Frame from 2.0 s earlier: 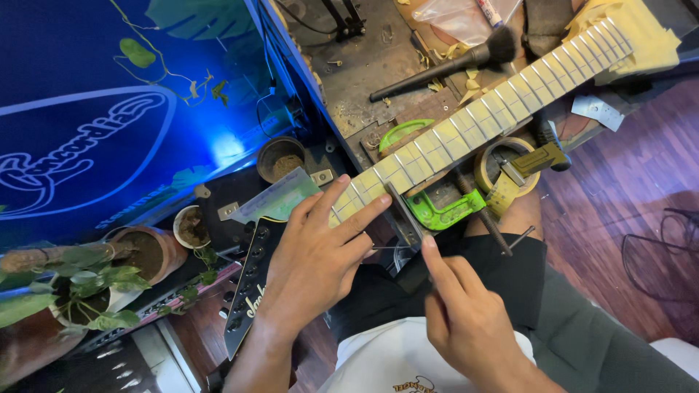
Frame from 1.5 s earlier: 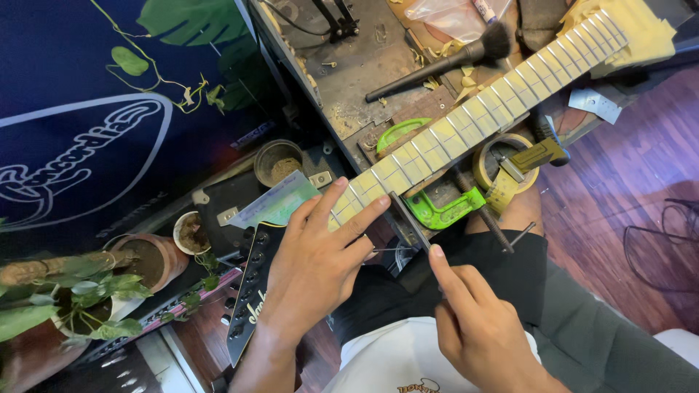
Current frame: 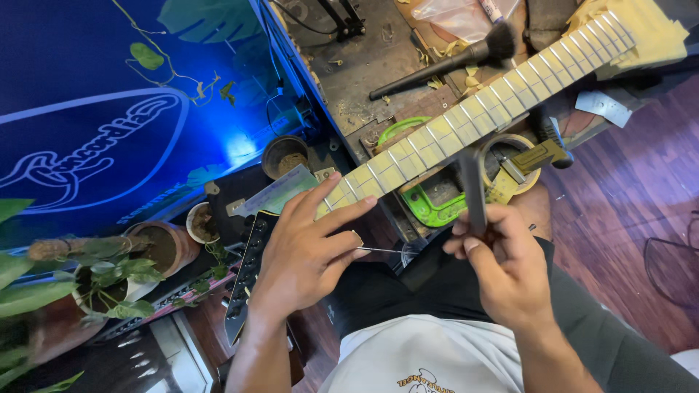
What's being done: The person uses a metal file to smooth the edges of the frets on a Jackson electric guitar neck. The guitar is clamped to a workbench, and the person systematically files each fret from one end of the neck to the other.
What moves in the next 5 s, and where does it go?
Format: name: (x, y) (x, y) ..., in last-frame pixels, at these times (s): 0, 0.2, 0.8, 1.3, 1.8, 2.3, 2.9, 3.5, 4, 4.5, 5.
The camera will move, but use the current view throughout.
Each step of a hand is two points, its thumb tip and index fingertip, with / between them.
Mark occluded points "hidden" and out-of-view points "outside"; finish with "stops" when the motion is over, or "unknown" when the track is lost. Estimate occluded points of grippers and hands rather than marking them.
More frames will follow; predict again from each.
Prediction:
metal file: (474, 196) (469, 216) (430, 173) (424, 196) (427, 197) (434, 197) (436, 202) (425, 175) (397, 208) (397, 208) (374, 169)
small metal straightedge with taped end: (382, 250) (386, 239) (379, 192) (380, 195) (379, 192) (381, 194) (381, 196) (366, 219) (375, 236) (371, 228) (372, 227)
left hand: (362, 248)/(347, 251) (364, 246)/(353, 244) (357, 201)/(347, 212) (351, 208)/(348, 218) (348, 208)/(348, 214) (350, 212)/(351, 223) (349, 213)/(351, 222) (359, 221)/(354, 225) (354, 225)/(362, 236) (364, 225)/(364, 231) (360, 222)/(363, 229)
right hand: (472, 239)/(466, 220) (426, 248)/(427, 217) (415, 170)/(411, 170) (417, 172)/(412, 178) (422, 167)/(409, 172) (423, 169)/(412, 173) (420, 172)/(412, 174) (450, 218)/(432, 192) (428, 259)/(413, 218) (432, 280)/(416, 231) (404, 246)/(392, 197)

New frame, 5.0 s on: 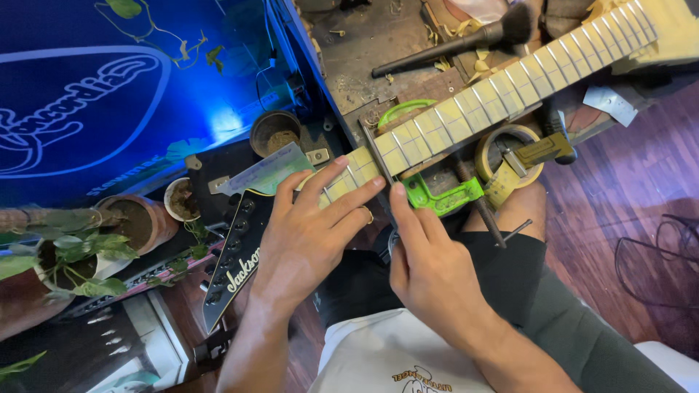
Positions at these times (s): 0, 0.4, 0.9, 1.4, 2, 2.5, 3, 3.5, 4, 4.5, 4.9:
metal file: (379, 156) (375, 141) (426, 203) (402, 205) (378, 136) (476, 210) (465, 144) (452, 169) (452, 171) (453, 166) (452, 161)
small metal straightedge with taped end: (374, 218) (373, 217) (380, 224) (375, 220) (380, 219) (380, 216) (388, 180) stops
left hand: (362, 212)/(364, 221) (351, 215)/(363, 220) (365, 216)/(365, 220) (358, 211)/(365, 221) (361, 217)/(365, 220) (354, 219)/(349, 228) (358, 197)/(356, 206) (351, 200)/(352, 210) (354, 198)/(356, 214) (352, 195)/(354, 214) (348, 192)/(352, 210)
right hand: (404, 240)/(397, 187) (400, 213)/(393, 162) (447, 260)/(447, 217) (433, 285)/(423, 235) (409, 217)/(399, 165) (418, 241)/(427, 212) (431, 159)/(433, 151) (427, 157)/(429, 161) (430, 156)/(429, 157) (426, 157)/(428, 156) (425, 151)/(427, 151)

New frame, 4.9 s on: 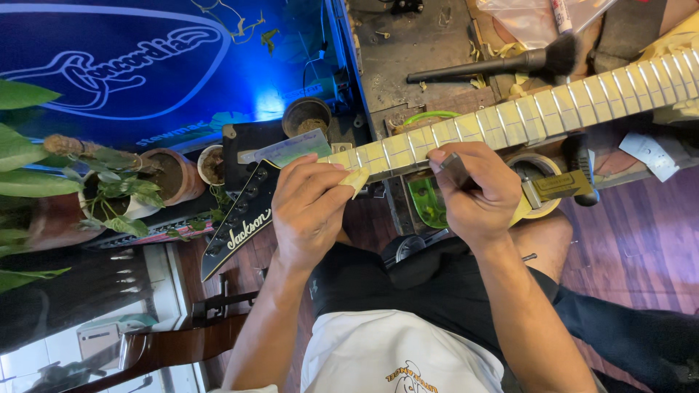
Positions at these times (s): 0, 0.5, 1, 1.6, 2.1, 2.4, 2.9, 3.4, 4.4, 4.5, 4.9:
metal file: (455, 171) (461, 176) (459, 171) (466, 181) (467, 185) (467, 185) (468, 185) (468, 186) (459, 191) (446, 185) (405, 208)
small metal straightedge with taped end: (393, 172) (393, 173) (393, 171) (393, 175) (393, 177) (393, 176) (392, 176) (392, 175) (392, 200) (391, 221) (383, 218)
left hand: (350, 179)/(350, 197) (352, 179)/(351, 198) (351, 179)/(350, 196) (353, 181)/(351, 201) (352, 183)/(351, 202) (353, 184)/(351, 201) (353, 185)/(351, 202) (354, 185)/(351, 203) (370, 198)/(360, 199) (369, 205)/(365, 214) (364, 197)/(361, 216)
right hand: (432, 157)/(433, 156) (433, 158)/(434, 159) (433, 155)/(433, 157) (434, 163)/(437, 162) (436, 163)/(435, 163) (437, 163)/(434, 163) (435, 162)/(435, 162) (437, 161)/(434, 161) (434, 200)/(434, 185) (448, 245)/(454, 191) (424, 273)/(420, 228)

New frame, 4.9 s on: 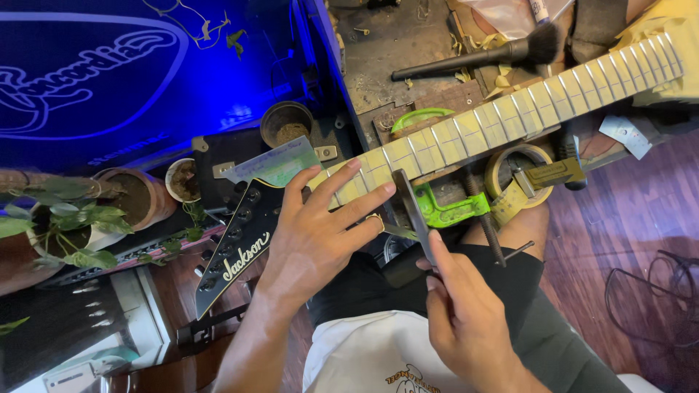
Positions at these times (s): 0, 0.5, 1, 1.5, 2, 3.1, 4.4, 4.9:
metal file: (415, 216) (410, 212) (520, 212) (464, 148) (457, 162) (460, 208) (448, 188) (431, 184)
small metal straightedge with taped end: (396, 230) (396, 229) (402, 232) (396, 187) (397, 186) (400, 186) (398, 181) (390, 175)
left hand: (373, 210)/(372, 231) (375, 212)/(374, 230) (370, 221)/(370, 229) (364, 196)/(353, 207) (360, 199)/(354, 215) (365, 198)/(360, 216) (355, 190)/(354, 206) (349, 186)/(351, 197)
right hand: (441, 281)/(435, 237) (431, 295)/(426, 243) (468, 256)/(479, 245) (435, 172)/(439, 168) (431, 170)/(437, 168) (448, 165)/(442, 165) (453, 159)/(435, 158) (450, 156)/(433, 157)

